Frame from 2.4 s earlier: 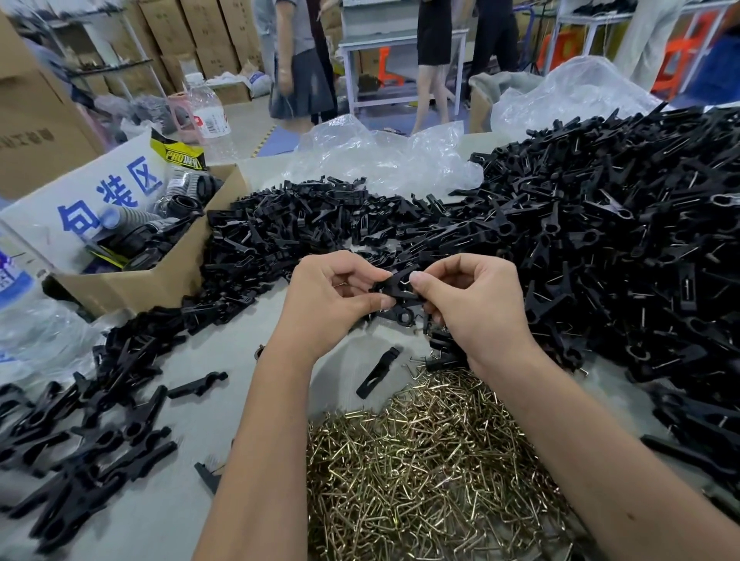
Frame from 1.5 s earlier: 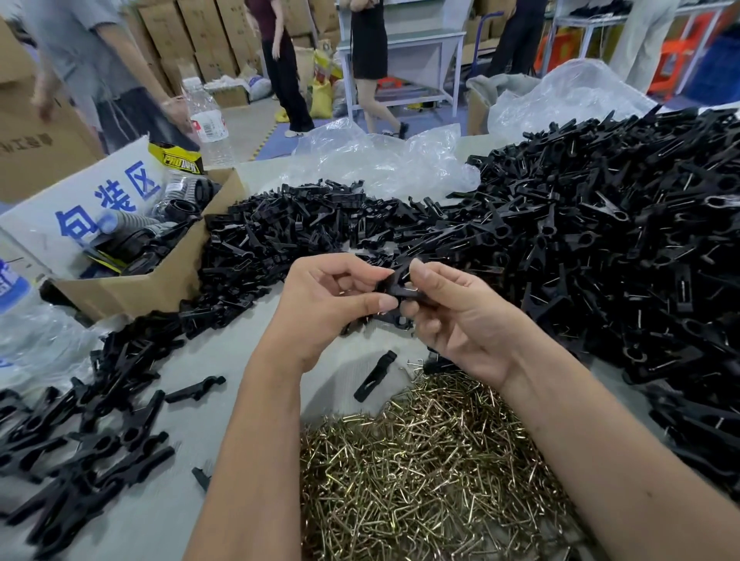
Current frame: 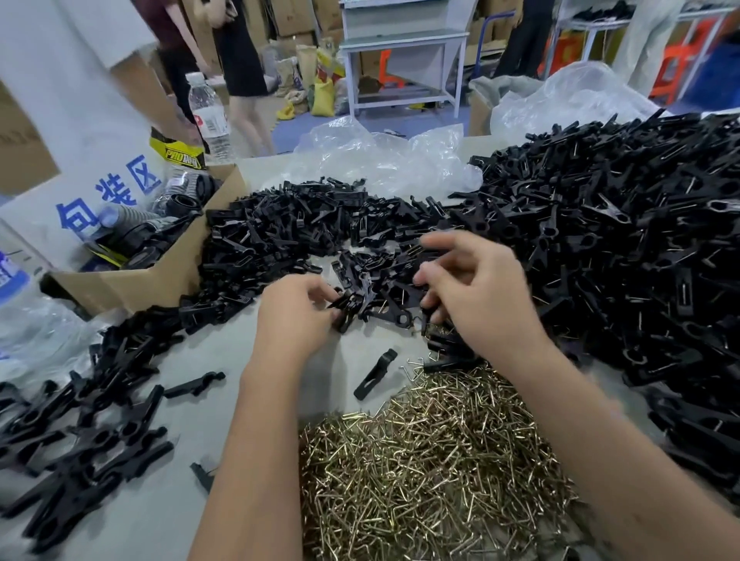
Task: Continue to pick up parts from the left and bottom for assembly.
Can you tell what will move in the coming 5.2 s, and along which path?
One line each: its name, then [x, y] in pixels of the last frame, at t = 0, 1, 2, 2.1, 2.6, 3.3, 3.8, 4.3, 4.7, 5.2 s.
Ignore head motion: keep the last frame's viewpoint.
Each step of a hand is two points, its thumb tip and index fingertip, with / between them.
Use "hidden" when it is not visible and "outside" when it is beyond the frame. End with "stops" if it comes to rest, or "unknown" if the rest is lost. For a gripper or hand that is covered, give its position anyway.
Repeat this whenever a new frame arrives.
black plastic clip half: [376, 372] [402, 280] [410, 262] [402, 269] [397, 276] [354, 271] [354, 269] [388, 291] [394, 299] [390, 288]
black plastic clip half: [341, 303] [366, 279] [386, 265] [386, 269] [388, 279] [352, 278] [355, 278] [389, 304] [396, 312] [390, 303]
brass wire spring: hidden hidden hidden hidden hidden hidden hidden [407, 284] [403, 300] [399, 290]
left hand: [337, 313]/[341, 301] [370, 285]/[371, 257] [385, 275]/[392, 255] [386, 277]/[391, 258] [388, 283]/[390, 269] [369, 284]/[343, 274] [365, 287]/[345, 277] [374, 309]/[372, 295] [383, 315]/[384, 300] [379, 304]/[379, 291]
right hand: [428, 268]/[424, 232] [400, 281]/[398, 257] [416, 264]/[400, 268] [410, 272]/[390, 274] [408, 281]/[396, 276] [398, 318]/[411, 321] [384, 336]/[396, 333] [411, 286]/[420, 283] [402, 300]/[413, 297] [404, 286]/[397, 294]

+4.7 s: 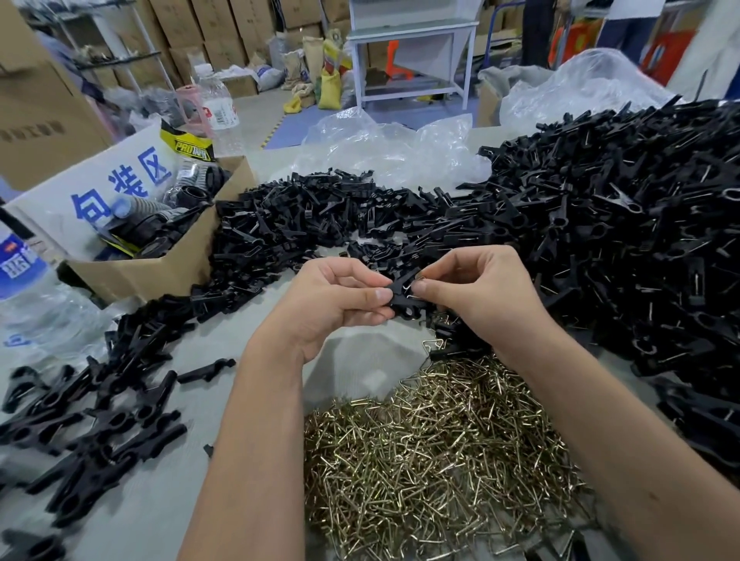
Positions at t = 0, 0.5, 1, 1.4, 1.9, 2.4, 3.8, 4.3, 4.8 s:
black plastic clip half: [401, 288] [398, 277] [401, 268] [410, 269] [418, 270] [424, 260] hidden hidden hidden
black plastic clip half: [404, 301] [398, 292] [402, 283] [412, 282] [420, 277] [419, 269] hidden hidden hidden
brass wire spring: [410, 289] [407, 278] [410, 272] [418, 271] hidden hidden hidden hidden hidden
black plastic clip half: hidden hidden hidden hidden hidden hidden [347, 283] [378, 271] [381, 279]
left hand: [391, 303]/[392, 288] [386, 293]/[387, 279] [404, 300]/[391, 269] [417, 289]/[382, 271] [417, 294]/[389, 273] [409, 265]/[392, 268] [332, 296]/[359, 274] [373, 286]/[387, 251] [379, 289]/[390, 260]
right hand: [410, 289]/[421, 285] [412, 275]/[405, 283] [414, 269]/[394, 267] [425, 264]/[390, 274] [432, 260]/[412, 257] [436, 256]/[410, 253] [388, 314]/[377, 316] [406, 284]/[394, 226] [417, 263]/[404, 247]

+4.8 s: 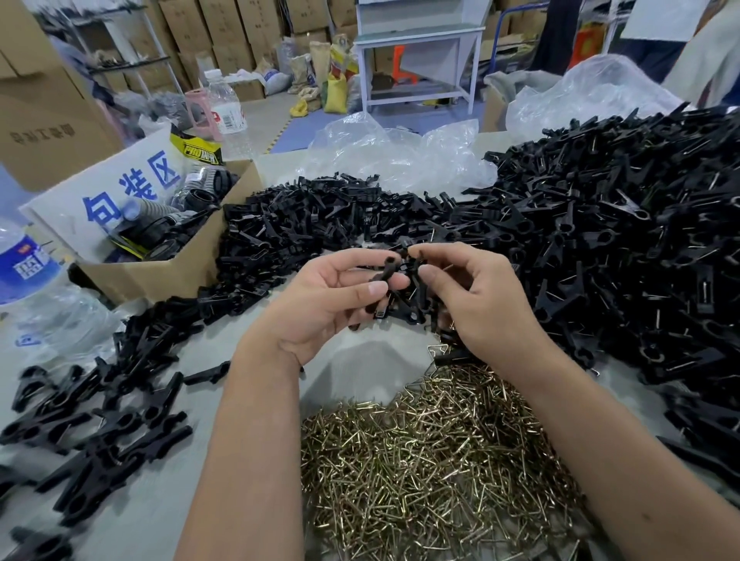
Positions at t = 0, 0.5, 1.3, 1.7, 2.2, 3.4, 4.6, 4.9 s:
black plastic clip half: [386, 283] [381, 275] [395, 276] [405, 285] [401, 281] [387, 300] [406, 292] [410, 295]
black plastic clip half: [414, 278] [430, 287] [417, 268] [418, 283] [416, 279] [397, 292] [404, 279] [410, 282]
left hand: [384, 294]/[395, 264] [381, 270]/[400, 236] [395, 287]/[404, 247] [406, 294]/[410, 253] [402, 290]/[404, 254] [383, 286]/[385, 274] [401, 309]/[385, 282] [413, 312]/[397, 285]
right hand: [422, 268]/[410, 252] [422, 258]/[430, 261] [418, 277]/[419, 258] [421, 272]/[409, 250] [426, 268]/[418, 255] [415, 308]/[420, 312] [426, 270]/[427, 273] [436, 275]/[433, 283]

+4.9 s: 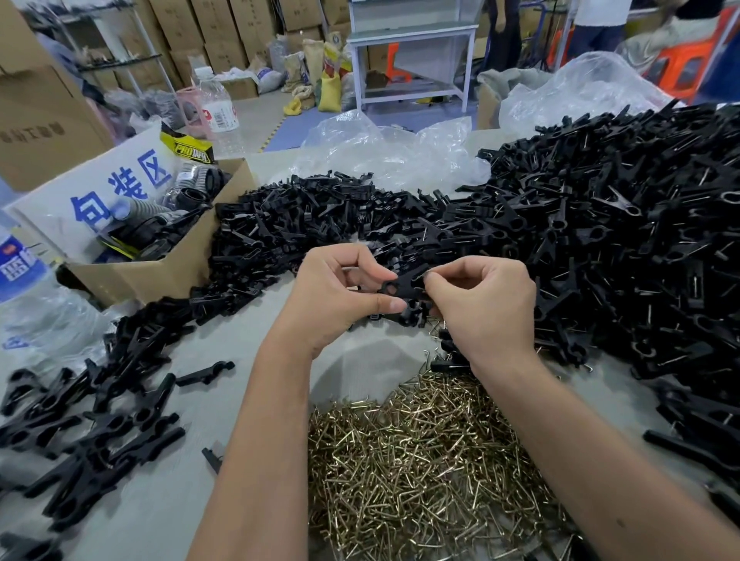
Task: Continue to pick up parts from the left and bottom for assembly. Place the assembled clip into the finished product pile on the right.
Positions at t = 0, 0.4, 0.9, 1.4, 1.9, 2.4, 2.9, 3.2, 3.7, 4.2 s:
black plastic clip half: [404, 293] [403, 282] [402, 284] [405, 282] [412, 280] hidden hidden hidden hidden hidden
black plastic clip half: hidden hidden hidden hidden hidden hidden [315, 282] [305, 279] [322, 249] [394, 260]
black plastic clip half: hidden hidden hidden hidden hidden hidden [339, 256] [360, 252] [404, 244] [415, 263]
left hand: [407, 310]/[390, 284] [403, 295]/[383, 271] [399, 305]/[376, 269] [398, 300]/[372, 265] [405, 301]/[378, 264] [296, 278]/[245, 256] [317, 298]/[326, 271] [337, 280]/[327, 268] [338, 253]/[331, 226] [407, 262]/[386, 254]
right hand: [429, 273]/[427, 281] [419, 262]/[416, 274] [421, 268]/[385, 260] [425, 271]/[380, 269] [423, 271]/[397, 258] [460, 238]/[471, 192] [340, 260]/[330, 243] [334, 288]/[333, 281] [405, 265]/[405, 240] [423, 279]/[418, 260]

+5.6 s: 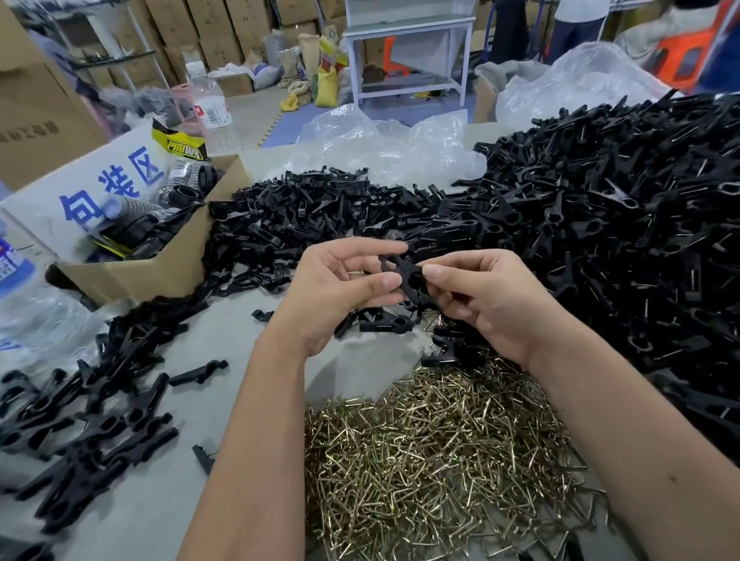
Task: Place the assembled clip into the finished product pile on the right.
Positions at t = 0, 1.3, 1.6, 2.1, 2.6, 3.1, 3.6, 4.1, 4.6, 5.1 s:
black plastic clip half: [405, 283] [396, 273] [392, 271] [406, 275] [405, 267] [406, 280] [410, 286] [419, 279] hidden hidden
black plastic clip half: [410, 272] [397, 259] [391, 257] [406, 259] [404, 252] [410, 262] [414, 272] [414, 271] hidden hidden
left hand: [399, 282]/[403, 247] [392, 284]/[382, 255] [389, 283]/[376, 255] [408, 288]/[396, 259] [403, 281]/[389, 254] [407, 285]/[403, 258] [410, 300]/[381, 265] [415, 299]/[383, 267] [330, 290]/[324, 277] [315, 289]/[311, 279]
right hand: [425, 276]/[418, 277] [420, 270]/[410, 259] [423, 263]/[427, 266] [423, 259]/[431, 263] [422, 253]/[409, 261] [431, 282]/[385, 259] [429, 283]/[384, 261] [429, 274]/[409, 255] [408, 274]/[403, 233] [354, 343]/[363, 348]

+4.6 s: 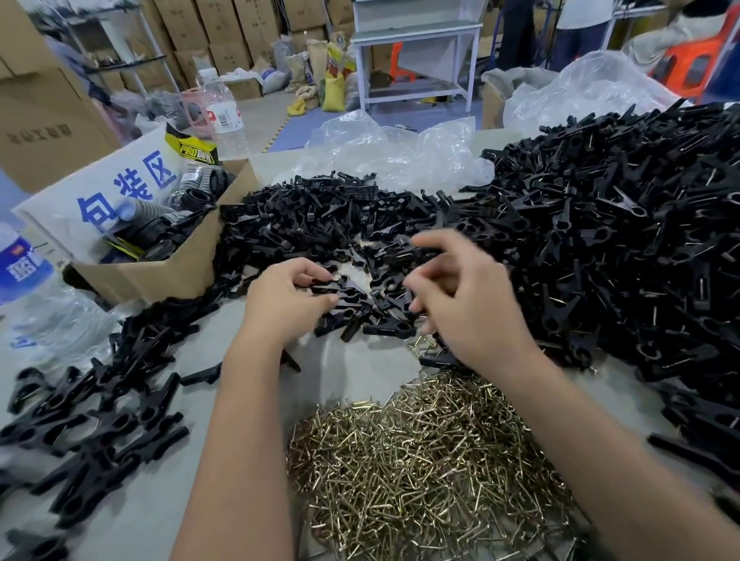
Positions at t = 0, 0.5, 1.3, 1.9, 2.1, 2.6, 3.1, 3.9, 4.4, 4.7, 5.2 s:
black plastic clip half: hidden [319, 288] [402, 270] [398, 275] [407, 281] [403, 275] [406, 279] [361, 274] [374, 273] [391, 283] [410, 302]
black plastic clip half: hidden [371, 303] [423, 274] [419, 258] [420, 266] [416, 272] [416, 275] [362, 268] [371, 261] [392, 270] [410, 289]
brass wire spring: hidden hidden hidden hidden hidden hidden hidden hidden [403, 305] [426, 269] [425, 296]
left hand: [338, 293]/[332, 280] [324, 292]/[320, 282] [402, 284]/[402, 268] [395, 270]/[413, 277] [404, 275]/[412, 270] [401, 272]/[400, 272] [404, 278]/[413, 241] [363, 290]/[347, 268] [378, 290]/[358, 268] [388, 303]/[376, 271] [406, 319]/[398, 288]
right hand: [416, 279]/[412, 238] [362, 346]/[371, 352] [425, 262]/[412, 248] [429, 269]/[423, 252] [423, 270]/[421, 255] [424, 272]/[421, 255] [425, 275]/[420, 264] [401, 381]/[410, 391] [413, 309]/[408, 305] [434, 273]/[430, 279] [432, 293]/[435, 306]

